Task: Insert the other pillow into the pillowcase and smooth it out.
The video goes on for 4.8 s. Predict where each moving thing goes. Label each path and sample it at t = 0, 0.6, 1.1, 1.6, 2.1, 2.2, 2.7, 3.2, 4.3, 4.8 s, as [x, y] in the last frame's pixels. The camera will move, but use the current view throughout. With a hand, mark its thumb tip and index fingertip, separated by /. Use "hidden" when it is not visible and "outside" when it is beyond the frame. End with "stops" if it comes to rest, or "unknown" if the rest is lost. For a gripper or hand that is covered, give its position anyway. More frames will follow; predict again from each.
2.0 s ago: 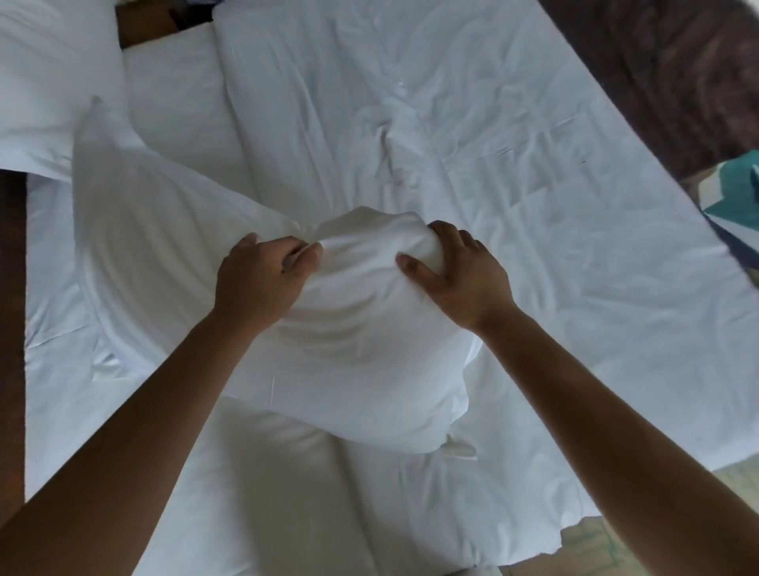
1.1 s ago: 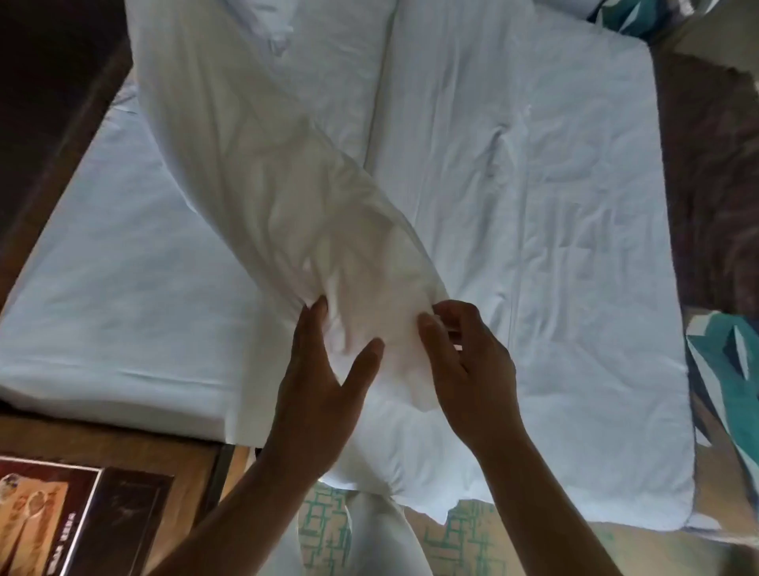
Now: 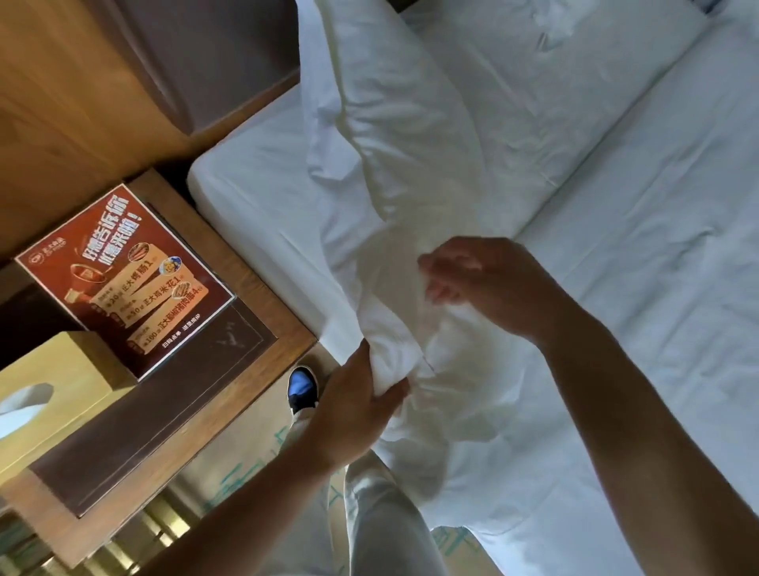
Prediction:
white pillow: [409, 214] [408, 238] [413, 238] [412, 205] [367, 182] [369, 172] [354, 171] [330, 124] [287, 99] [288, 98]
left hand: [407, 379]/[389, 356] [402, 377]/[383, 349] [421, 358]/[405, 344] [343, 315]/[344, 320] [212, 192]/[187, 120] [270, 223]/[209, 143] [233, 247]/[221, 181] [93, 129]/[98, 51] [27, 67]/outside [70, 129]/outside
right hand: [416, 265]/[424, 280] [353, 213]/[400, 175] [402, 189]/[420, 189] [443, 114]/[467, 131] [399, 134]/[404, 156] [397, 135]/[405, 152] [356, 49]/[401, 73] outside outside/[287, 23] outside/[306, 10]

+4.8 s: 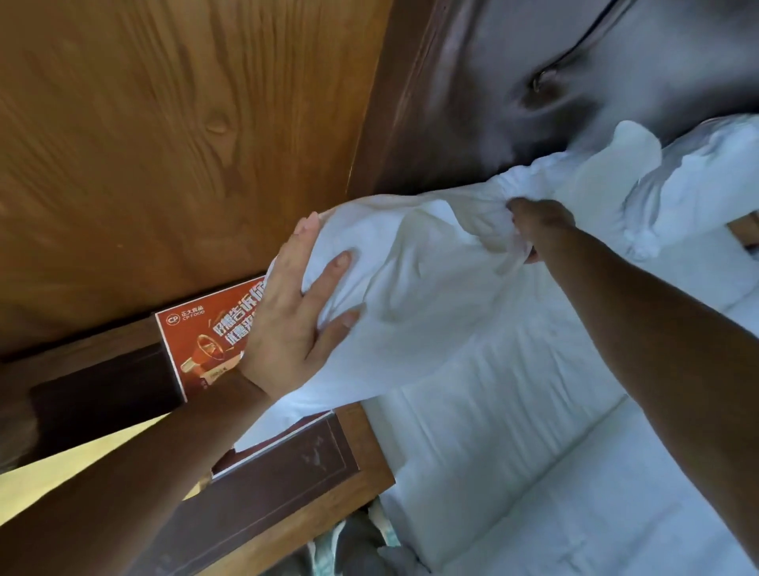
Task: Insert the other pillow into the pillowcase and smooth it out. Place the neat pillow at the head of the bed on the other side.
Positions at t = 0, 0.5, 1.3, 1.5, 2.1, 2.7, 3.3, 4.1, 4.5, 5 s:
white pillow: [457, 267] [465, 270] [532, 244] [527, 242] [527, 245] [510, 280] [510, 280] [510, 280] hidden hidden
left hand: [357, 298]/[348, 240] [376, 291]/[353, 238] [501, 230]/[491, 186] [495, 229]/[483, 189] [486, 225]/[490, 155] unknown
right hand: [505, 208]/[510, 223] [543, 192]/[548, 218] [624, 166]/[635, 153] [617, 170]/[634, 158] [660, 163]/[683, 158] unknown

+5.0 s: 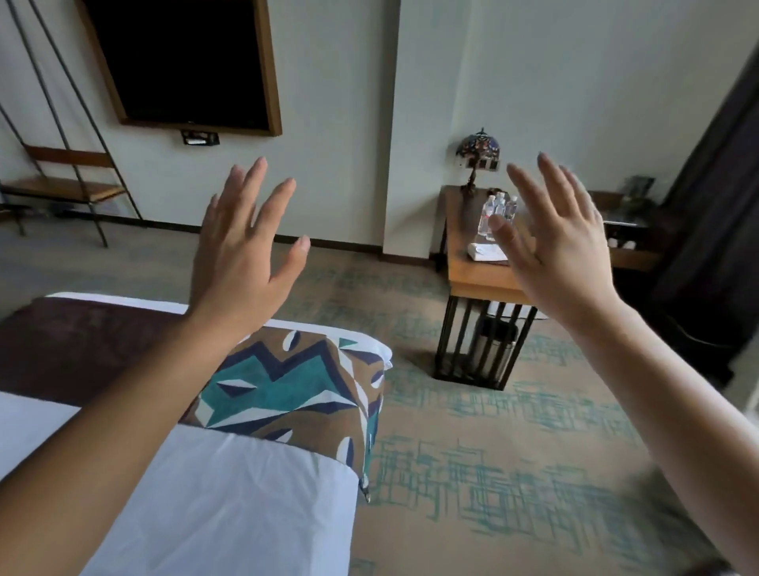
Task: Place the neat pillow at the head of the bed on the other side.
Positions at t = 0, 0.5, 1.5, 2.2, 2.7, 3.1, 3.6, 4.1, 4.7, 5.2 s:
left hand: [300, 235]/[285, 179] [445, 177]/[436, 143] [447, 136]/[445, 115] [418, 110]/[414, 93] [356, 111]/[348, 96] [313, 109]/[305, 94] [251, 109]/[237, 96] [174, 105]/[158, 93] [96, 100]/[76, 87] [13, 94]/outside
right hand: [500, 216]/[518, 165] [553, 183]/[564, 152] [510, 144]/[519, 127] [474, 132]/[478, 120] [409, 120]/[410, 109] [358, 116]/[356, 106] [289, 110]/[282, 100] [212, 104]/[202, 93] [133, 98]/[121, 86] [52, 92]/[35, 79]

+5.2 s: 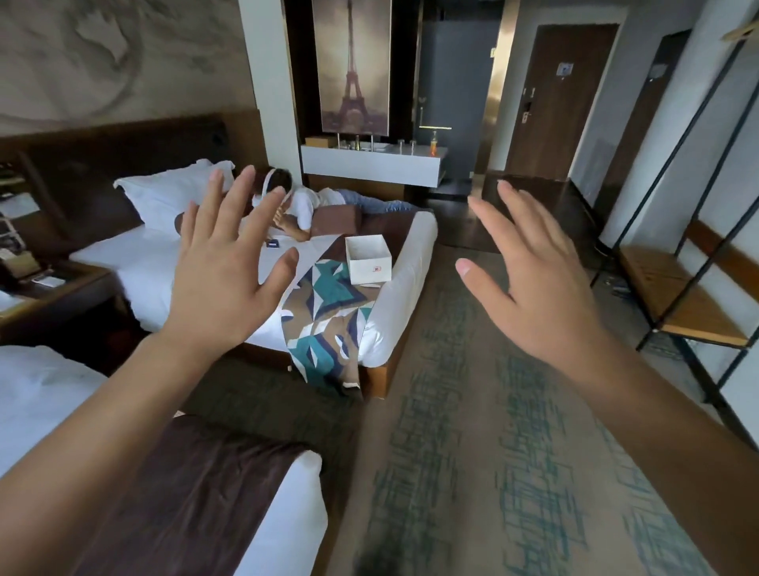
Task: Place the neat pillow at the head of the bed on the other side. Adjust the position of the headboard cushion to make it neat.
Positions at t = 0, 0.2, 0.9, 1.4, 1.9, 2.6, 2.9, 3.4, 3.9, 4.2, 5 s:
left hand: [292, 244]/[275, 191] [294, 203]/[282, 162] [286, 141]/[274, 118] [261, 119]/[247, 95] [159, 120]/[140, 97] [68, 112]/[43, 89] [35, 101]/[4, 77] outside outside outside outside
right hand: [466, 259]/[478, 199] [426, 213]/[434, 169] [367, 138]/[371, 115] [333, 121]/[332, 101] [236, 119]/[229, 99] [142, 111]/[133, 91] [101, 99]/[88, 77] [30, 97]/[16, 76] outside outside outside

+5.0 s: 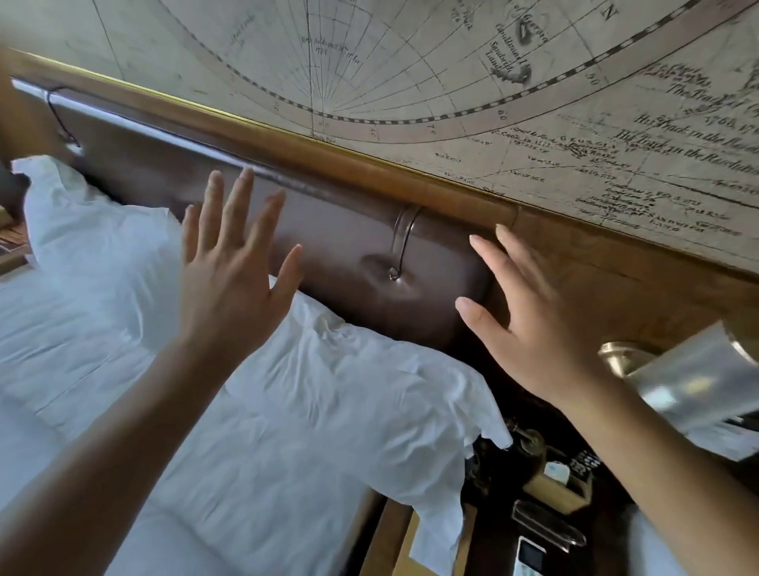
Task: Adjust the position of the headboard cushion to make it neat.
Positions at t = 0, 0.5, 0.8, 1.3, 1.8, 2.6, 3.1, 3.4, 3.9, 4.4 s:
white pillow: [356, 398] [356, 398] [356, 398] [326, 374] [316, 374] [312, 379] [301, 358] [261, 336] [297, 339] [297, 339]
left hand: [293, 245]/[271, 195] [300, 319]/[275, 295] [342, 342]/[317, 324] [340, 321]/[309, 335] [322, 344]/[315, 350] [302, 346]/[303, 359] [291, 318]/[287, 322] [248, 293]/[246, 301] [274, 288]/[263, 300] [278, 293]/[268, 307]
right hand: [465, 297]/[477, 236] [445, 345]/[451, 315] [425, 368]/[438, 342] [412, 428]/[412, 398] [404, 423]/[422, 380] [411, 425]/[427, 394] [373, 393]/[392, 368] unknown

